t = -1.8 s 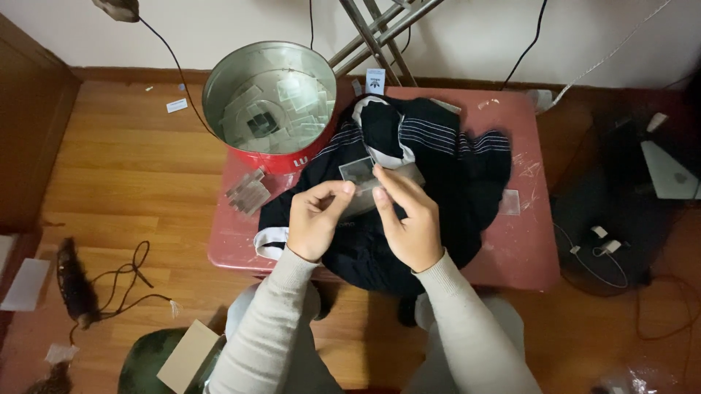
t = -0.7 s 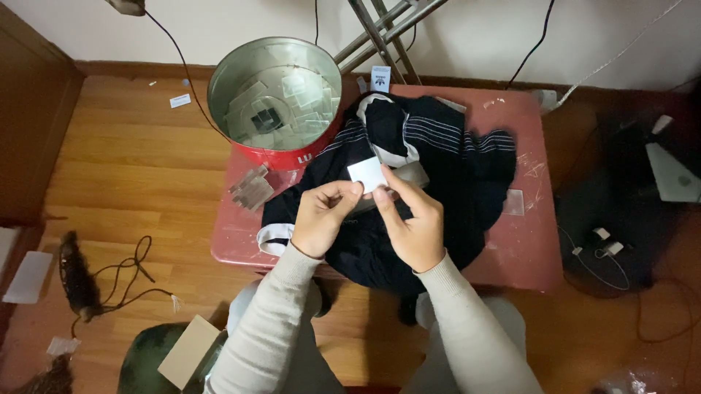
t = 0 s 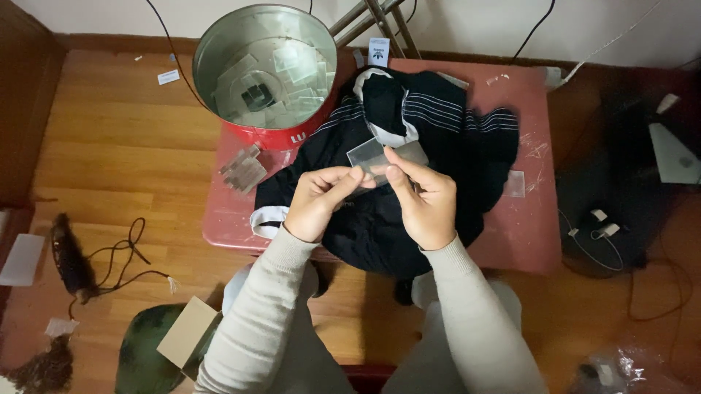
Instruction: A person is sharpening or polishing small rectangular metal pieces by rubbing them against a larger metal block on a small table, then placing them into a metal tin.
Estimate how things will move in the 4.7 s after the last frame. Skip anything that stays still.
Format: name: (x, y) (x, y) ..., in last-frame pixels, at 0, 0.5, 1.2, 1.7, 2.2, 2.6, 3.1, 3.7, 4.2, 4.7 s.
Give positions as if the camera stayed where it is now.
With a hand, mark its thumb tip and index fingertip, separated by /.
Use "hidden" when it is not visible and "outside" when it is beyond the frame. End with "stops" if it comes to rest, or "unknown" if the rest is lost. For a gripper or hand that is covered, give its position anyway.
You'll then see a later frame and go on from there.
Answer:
small clear rectangular plate: (368, 158) (370, 159) (381, 173) (374, 161) (382, 170) (380, 173) (380, 174) (372, 167) (372, 167) (367, 171)
left hand: (363, 166)/(373, 177) (365, 176)/(369, 176) (371, 185)/(376, 185) (365, 174)/(371, 181) (365, 178)/(376, 189) (362, 180)/(374, 187) (361, 180)/(372, 189) (352, 172)/(359, 176) (355, 171)/(363, 170) (355, 170)/(358, 175)
right hand: (385, 169)/(385, 150) (382, 177)/(388, 148) (395, 161)/(388, 161) (374, 183)/(381, 142) (381, 183)/(392, 138) (363, 195)/(392, 138) (383, 184)/(391, 142) (378, 180)/(386, 150) (385, 169)/(393, 160) (374, 172)/(373, 162)

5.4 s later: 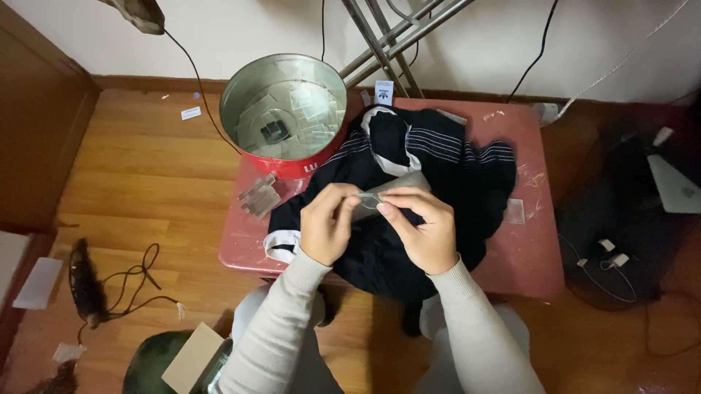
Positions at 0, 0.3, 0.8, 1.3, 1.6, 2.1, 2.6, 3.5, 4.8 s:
small clear rectangular plate: (369, 200) (345, 181) (369, 185) (372, 204) (370, 197) (380, 203) (376, 206) (371, 194) (374, 192)
left hand: (357, 196)/(361, 198) (328, 181)/(338, 183) (353, 190)/(360, 190) (369, 203)/(368, 195) (358, 194)/(357, 186) (386, 212)/(382, 205) (375, 206)/(372, 196) (359, 194)/(359, 188) (379, 208)/(373, 199)
right hand: (378, 203)/(379, 200) (386, 198)/(384, 198) (382, 196)/(377, 183) (383, 198)/(382, 197) (382, 200)/(382, 197) (383, 199)/(385, 197) (381, 202)/(383, 199) (385, 199)/(387, 197) (388, 198)/(393, 193)

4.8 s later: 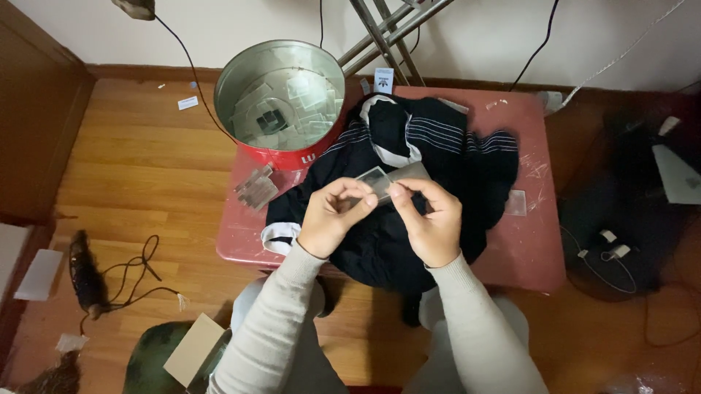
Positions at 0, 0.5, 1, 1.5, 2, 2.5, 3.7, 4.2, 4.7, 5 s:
small clear rectangular plate: (375, 184) (366, 181) (347, 166) (361, 175) (347, 169) (346, 167) (359, 180) (356, 186) (359, 186) (340, 174)
left hand: (379, 200)/(373, 191) (368, 193)/(363, 186) (350, 179)/(348, 179) (362, 186)/(359, 184) (343, 176)/(340, 162) (340, 175)/(337, 159) (350, 185)/(359, 166) (366, 190)/(358, 176) (354, 184)/(361, 171) (325, 172)/(350, 160)
right hand: (389, 190)/(394, 184) (376, 191)/(380, 181) (350, 212)/(364, 168) (364, 203)/(372, 161) (360, 209)/(354, 180) (358, 207)/(353, 175) (374, 203)/(367, 171) (366, 206)/(361, 180) (363, 200)/(366, 190) (341, 213)/(352, 175)

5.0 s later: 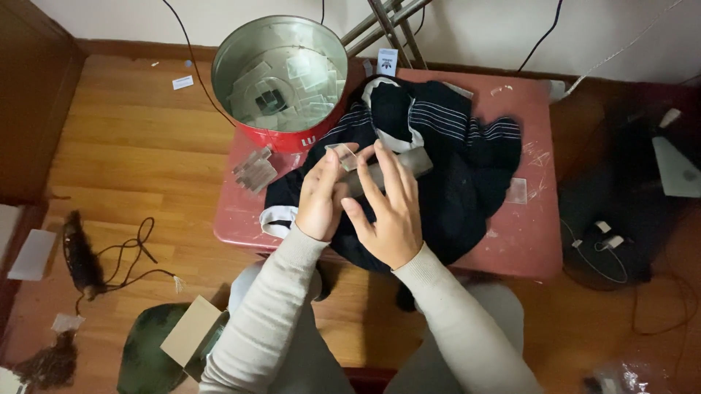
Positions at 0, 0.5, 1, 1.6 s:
right hand: (344, 198)/(356, 159) (355, 196)/(357, 160) (357, 197)/(356, 165) (364, 193)/(365, 162)

